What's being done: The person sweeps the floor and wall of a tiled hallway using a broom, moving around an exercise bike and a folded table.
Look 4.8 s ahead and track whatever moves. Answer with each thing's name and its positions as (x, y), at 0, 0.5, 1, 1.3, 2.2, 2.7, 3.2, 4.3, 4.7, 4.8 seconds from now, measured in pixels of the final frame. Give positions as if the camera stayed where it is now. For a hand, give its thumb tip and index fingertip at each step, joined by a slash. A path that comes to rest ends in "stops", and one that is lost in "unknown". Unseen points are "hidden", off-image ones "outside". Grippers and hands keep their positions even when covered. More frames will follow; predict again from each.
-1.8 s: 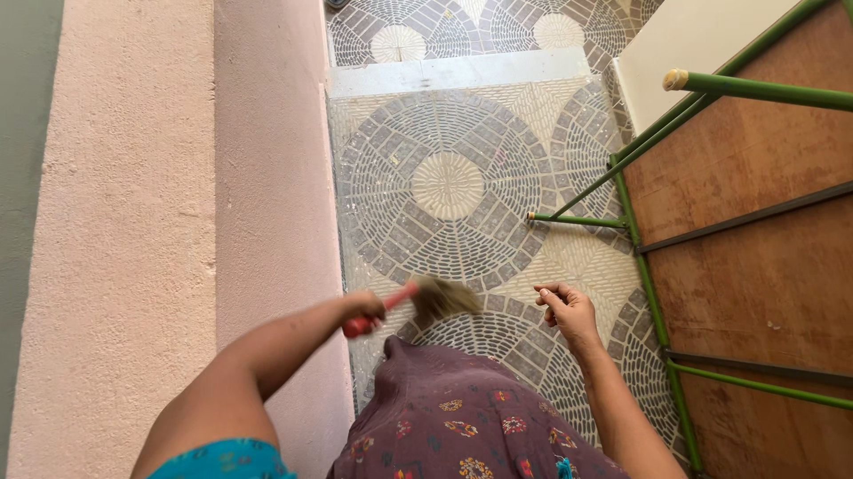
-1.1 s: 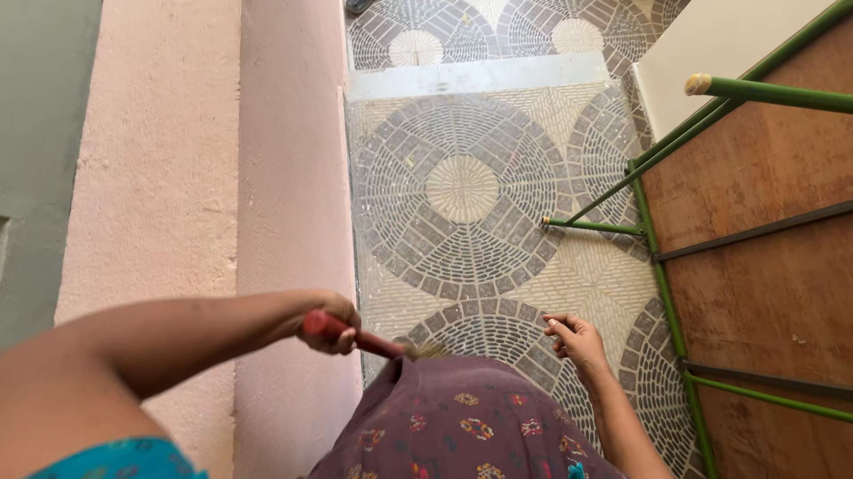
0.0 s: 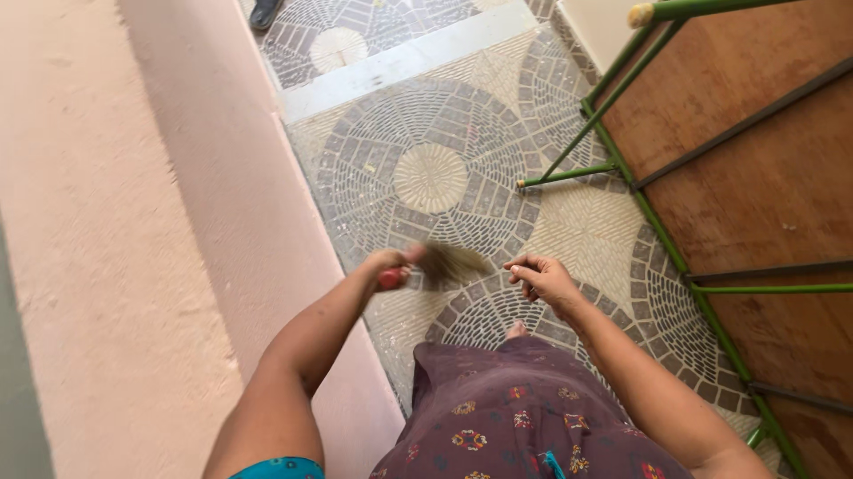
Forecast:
grass broom with red handle: (417, 258) (483, 197) (466, 163) (431, 78) (374, 34) (534, 93) (558, 38) (456, 21) (443, 62) (456, 91)
left hand: (415, 265)/(413, 263) (463, 255)/(464, 245) (466, 209)/(461, 204) (450, 148)/(442, 137) (400, 94)/(394, 89) (502, 121)/(504, 123) (528, 63)/(526, 63) (471, 67)/(465, 65) (417, 120)/(406, 105) (421, 140)/(416, 128)
right hand: (516, 268)/(508, 266) (644, 167)/(632, 170) (653, 46)/(669, 6) (654, 8)/outside outside/(637, 7) outside/(633, 11) outside/(634, 3) (617, 7)/(627, 9) outside outside

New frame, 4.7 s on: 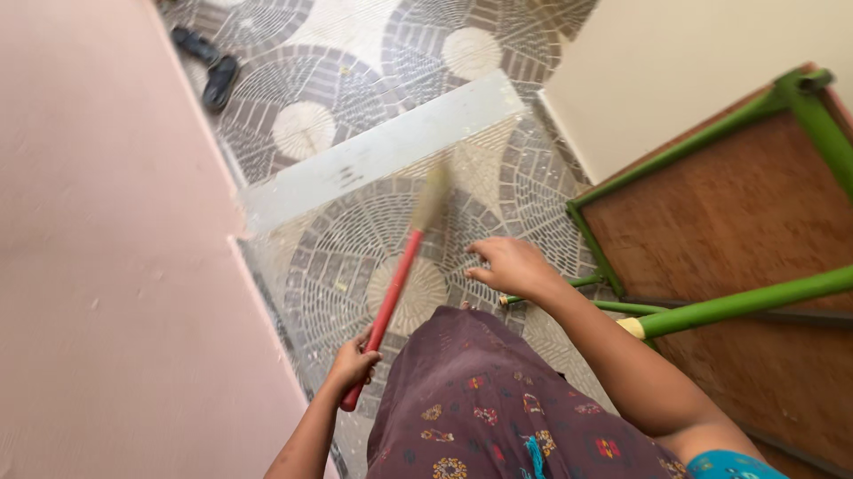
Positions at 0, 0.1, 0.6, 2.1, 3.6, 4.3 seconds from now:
grass broom with red handle: (404, 266) (420, 304) (279, 269) (273, 212) (399, 375) (302, 236)
left hand: (375, 353)/(364, 322) (380, 383)/(376, 350) (325, 326)/(316, 313) (238, 429)/(221, 415) (265, 338)/(250, 319) (262, 330)/(247, 314)
right hand: (470, 277)/(473, 255) (440, 292)/(442, 269) (351, 312)/(365, 312) (345, 251)/(335, 236) (430, 334)/(424, 337) (378, 262)/(364, 240)

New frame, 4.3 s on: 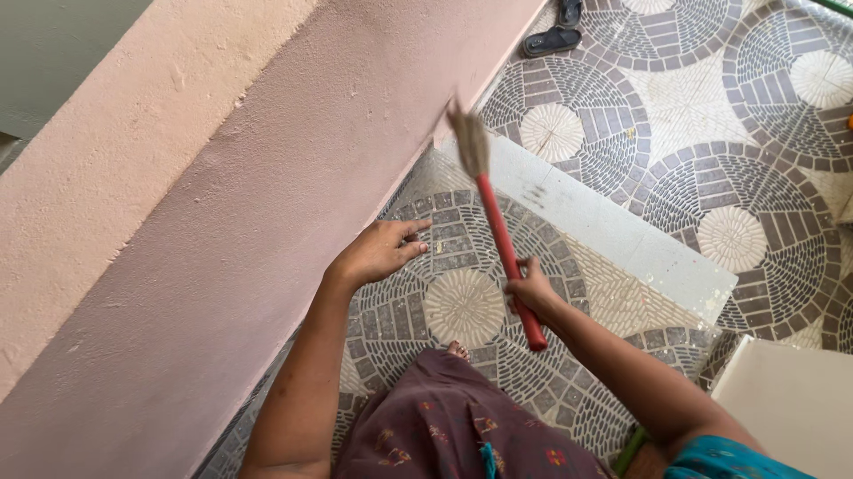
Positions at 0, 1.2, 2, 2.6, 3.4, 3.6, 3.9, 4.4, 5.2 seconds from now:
grass broom with red handle: (492, 213) (597, 338) (810, 256) (699, 179) (606, 130) (625, 91) (646, 157) (545, 89) (563, 116)
left hand: (426, 248)/(427, 224) (450, 114)/(462, 105) (691, 131)/(695, 129) (672, 113)/(672, 111) (642, 76)/(647, 70) (620, 56)/(623, 48) (558, 46)/(557, 38) (510, 27)/(510, 16) (515, 75)/(505, 67)
right hand: (508, 291)/(518, 266) (607, 318)/(608, 321) (745, 282)/(762, 289) (688, 242)/(692, 241) (616, 152)/(605, 158) (633, 157)/(630, 156) (612, 167)/(613, 170) (583, 144)/(578, 136) (627, 169)/(615, 150)

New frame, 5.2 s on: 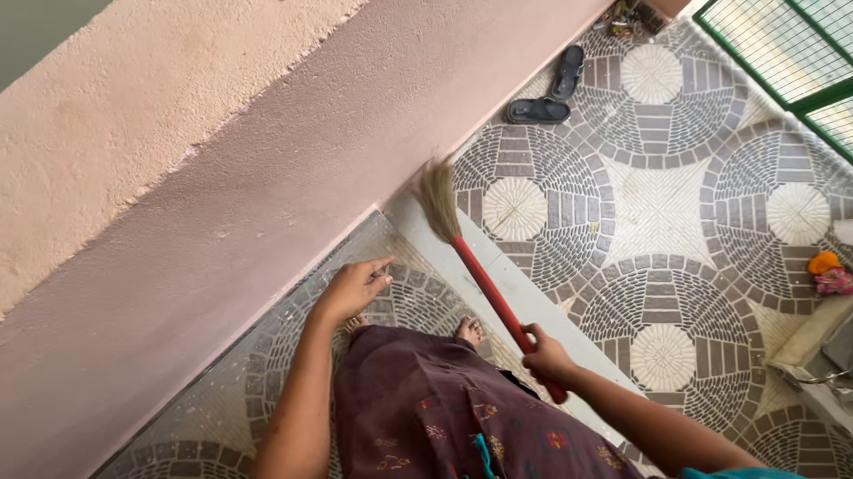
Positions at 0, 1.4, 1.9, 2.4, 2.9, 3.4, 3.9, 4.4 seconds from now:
grass broom with red handle: (480, 273) (468, 262) (543, 248) (488, 256) (472, 288) (479, 279) (498, 264) (645, 354)
left hand: (393, 281)/(394, 257) (446, 275)/(444, 255) (459, 277)/(457, 256) (450, 274)/(448, 251) (441, 285)/(439, 262) (455, 281)/(455, 258) (448, 278)/(447, 256) (470, 269)/(472, 248)
right hand: (524, 359)/(523, 326) (505, 323)/(507, 298) (545, 321)/(553, 294) (506, 312)/(508, 287) (522, 333)/(510, 304) (530, 327)/(518, 299) (587, 334)/(580, 310) (660, 339)/(672, 330)

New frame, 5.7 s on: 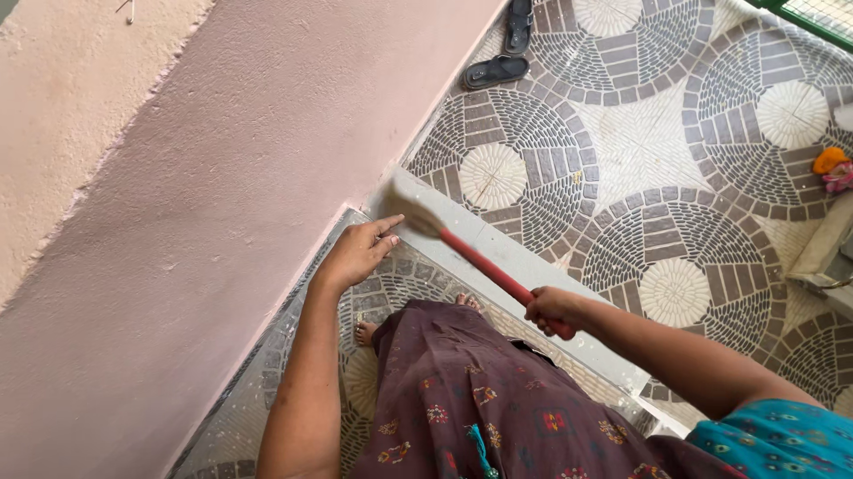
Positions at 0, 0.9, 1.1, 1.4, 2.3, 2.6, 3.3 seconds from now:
grass broom with red handle: (469, 254) (624, 317) (490, 251) (473, 169) (439, 238) (477, 204) (500, 246)
left hand: (398, 240)/(400, 219) (451, 241)/(455, 221) (452, 238)/(456, 218) (418, 239)/(422, 217) (388, 241)/(392, 218) (397, 238)/(400, 216) (444, 226)/(462, 206)
right hand: (527, 311)/(525, 303) (564, 296)/(568, 299) (500, 273)/(499, 270) (460, 258)/(465, 240) (498, 252)/(495, 256) (501, 285)/(507, 260) (533, 356)/(540, 335)

